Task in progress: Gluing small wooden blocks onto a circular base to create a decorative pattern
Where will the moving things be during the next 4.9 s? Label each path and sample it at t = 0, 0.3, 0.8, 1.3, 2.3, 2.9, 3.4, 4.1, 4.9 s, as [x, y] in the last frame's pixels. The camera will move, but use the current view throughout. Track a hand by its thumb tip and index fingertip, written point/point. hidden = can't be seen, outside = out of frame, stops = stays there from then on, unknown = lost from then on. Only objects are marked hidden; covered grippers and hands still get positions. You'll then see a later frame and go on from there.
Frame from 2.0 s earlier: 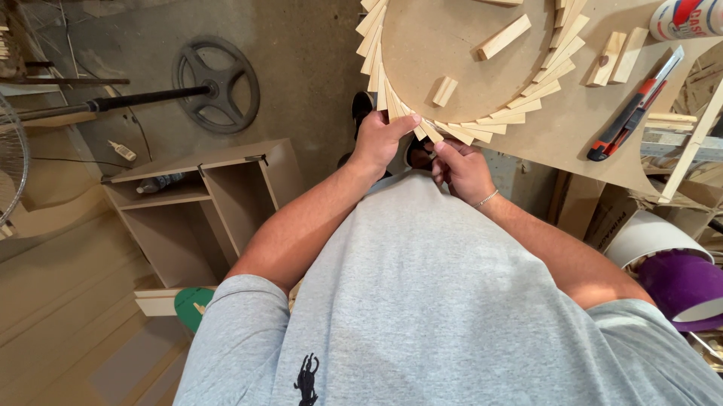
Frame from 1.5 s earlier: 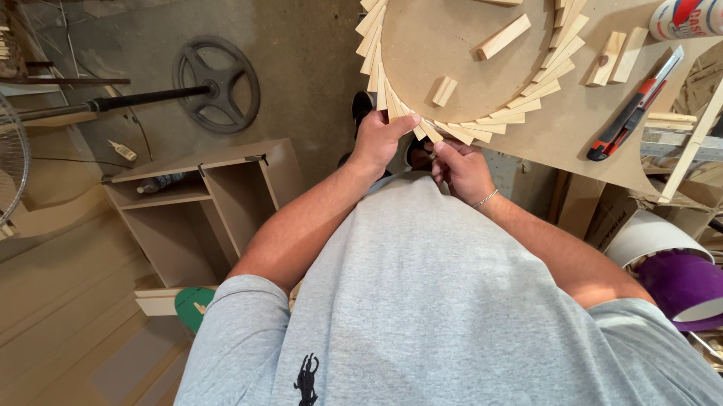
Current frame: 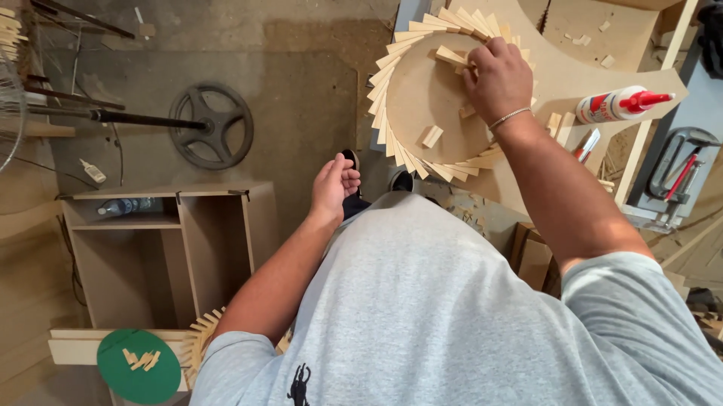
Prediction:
small wooden block: [451, 56] [428, 92] [427, 169] [424, 197] [431, 178] [430, 173] [433, 172] [429, 172] [415, 159]
left hand: [340, 155]/[352, 164] [377, 163]/[372, 151] [428, 174]/[436, 160] [424, 197]/[431, 190] [390, 166]/[393, 167] [399, 168]/[400, 166] [420, 172]/[426, 158] [417, 161]/[423, 155] [380, 141]/[374, 133]
right hand: [468, 68]/[475, 67] [442, 103]/[447, 105] [454, 170]/[447, 170] [436, 210]/[432, 211] [438, 191]/[435, 199] [439, 186]/[435, 194] [439, 185]/[437, 194] [437, 184]/[434, 194] [452, 196]/[450, 202]

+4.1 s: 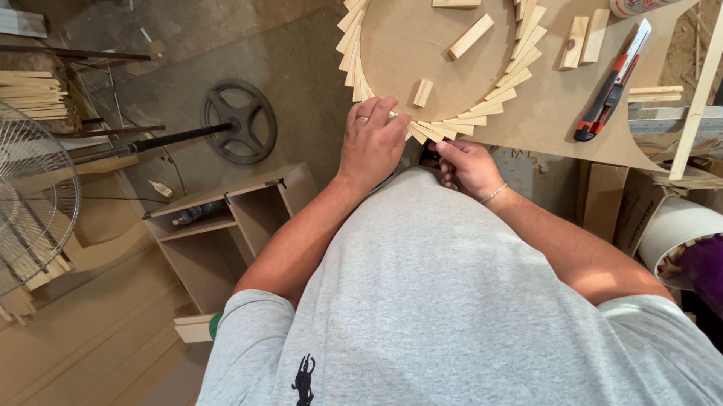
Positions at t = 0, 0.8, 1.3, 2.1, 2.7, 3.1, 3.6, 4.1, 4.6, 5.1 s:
small wooden block: [427, 132] [406, 120] stops
circular base with spiral rim of wooden blocks: [441, 43] [441, 43] [437, 44] [432, 32] [426, 25] stops
left hand: [404, 127]/[407, 120] [356, 117]/[347, 109] [312, 73]/[351, 74] [309, 22]/[339, 46] [347, 79]/[332, 69] [378, 119]/[379, 100] [385, 123]/[384, 104] [385, 130]/[387, 107] stops
right hand: [439, 144]/[438, 155] [460, 153]/[460, 159] [536, 109]/[541, 97] [507, 113]/[514, 98] [431, 134]/[433, 127] [405, 128]/[406, 116] [403, 104]/[394, 98] [402, 105]/[394, 101] [396, 106]/[389, 105] [394, 105]/[389, 104]

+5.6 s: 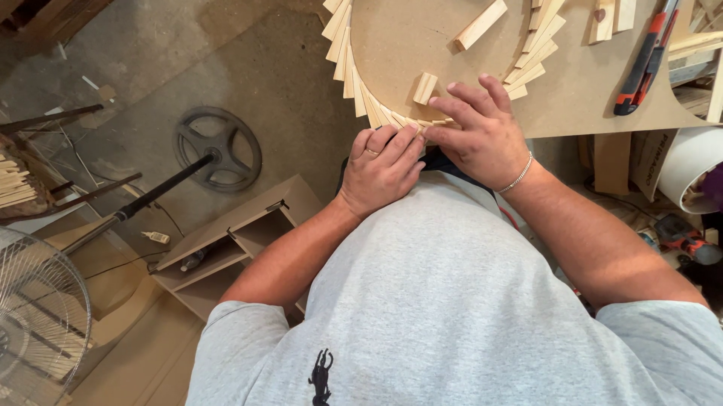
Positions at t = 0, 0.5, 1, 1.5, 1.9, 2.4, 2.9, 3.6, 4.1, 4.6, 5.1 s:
left hand: [423, 160]/[422, 138] [404, 147]/[397, 127] [420, 152]/[419, 134] [419, 149]/[420, 133] [419, 152]/[420, 133] [417, 153]/[420, 133] [420, 152]/[422, 129] [422, 155]/[421, 128] [423, 156]/[421, 128] [419, 160]/[419, 134] [417, 160]/[418, 135]
right hand: [432, 129]/[425, 130] [417, 141]/[423, 129] [436, 129]/[440, 125] [434, 129]/[436, 125] [433, 132]/[427, 131] [433, 130]/[428, 131] [439, 129]/[435, 129] [443, 148]/[442, 148] [442, 145]/[444, 147] [430, 136]/[426, 135] [430, 131]/[422, 131]

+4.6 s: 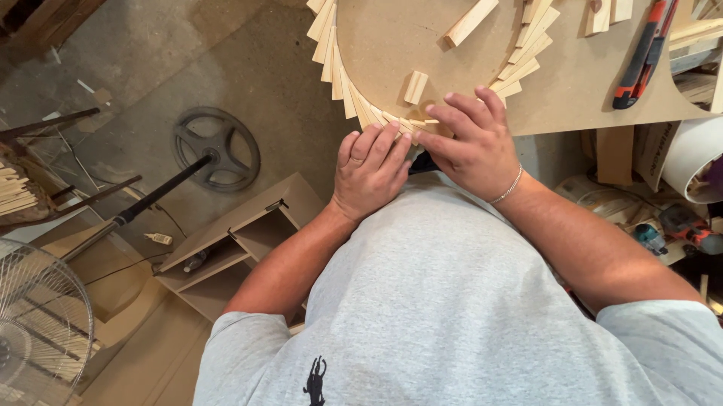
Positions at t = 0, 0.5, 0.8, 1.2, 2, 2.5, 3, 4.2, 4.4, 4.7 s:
left hand: [411, 161]/[409, 135] [408, 161]/[409, 136] [407, 162]/[405, 137] [400, 144]/[385, 122] [398, 143]/[385, 127] [402, 147]/[388, 125] [398, 141]/[387, 131] [375, 145]/[362, 139] [380, 145]/[380, 141] [392, 141]/[396, 140]
right hand: [421, 137]/[417, 136] [421, 132]/[413, 132] [420, 133]/[416, 134] [407, 135]/[403, 133] [405, 130]/[400, 131] [424, 131]/[420, 130] [419, 134]/[416, 137] [532, 110]/[540, 109] [526, 133]/[526, 128] [522, 142]/[516, 130]

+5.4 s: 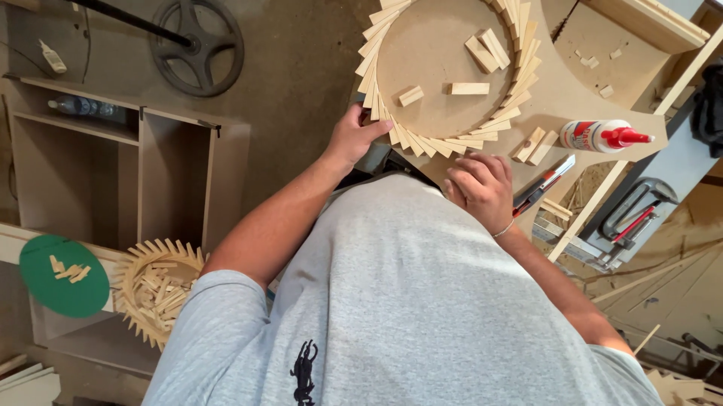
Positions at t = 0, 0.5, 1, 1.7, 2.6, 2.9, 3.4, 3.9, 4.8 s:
left hand: [395, 123]/[379, 107] [401, 120]/[376, 110] [401, 120]/[379, 115] [400, 120]/[378, 112] [390, 105]/[382, 104] [390, 104]/[382, 105] [388, 103]/[381, 104] [376, 89]/[377, 94] [377, 100]/[371, 92]
right hand: [447, 177]/[448, 171] [402, 155]/[407, 126] [403, 153]/[404, 127] [404, 153]/[405, 127] [399, 155]/[391, 114] [398, 155]/[391, 114] [399, 157]/[393, 110] [407, 129]/[406, 111] [395, 118]/[383, 106]

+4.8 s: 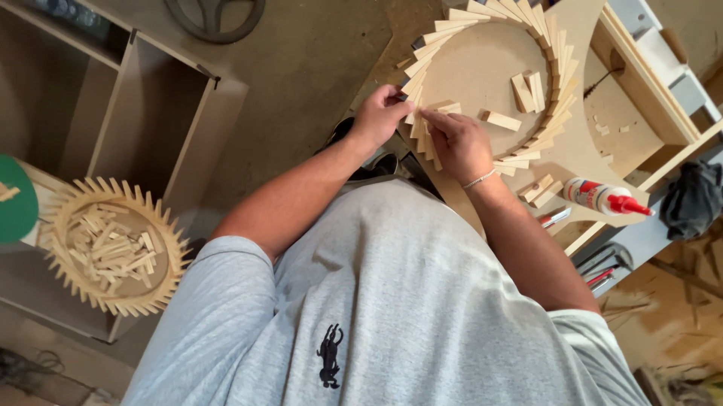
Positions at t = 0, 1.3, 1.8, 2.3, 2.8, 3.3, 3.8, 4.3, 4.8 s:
left hand: [416, 104]/[410, 94] [422, 125]/[415, 117] [422, 124]/[415, 116] [421, 123]/[415, 116] [429, 126]/[418, 118] stops
right hand: [427, 126]/[420, 111] [427, 139]/[430, 127] [425, 140]/[429, 126] [424, 140]/[428, 123] [421, 148]/[435, 125] [420, 148]/[433, 125] [422, 149]/[435, 128] [422, 150]/[437, 130] [441, 137]/[443, 126]

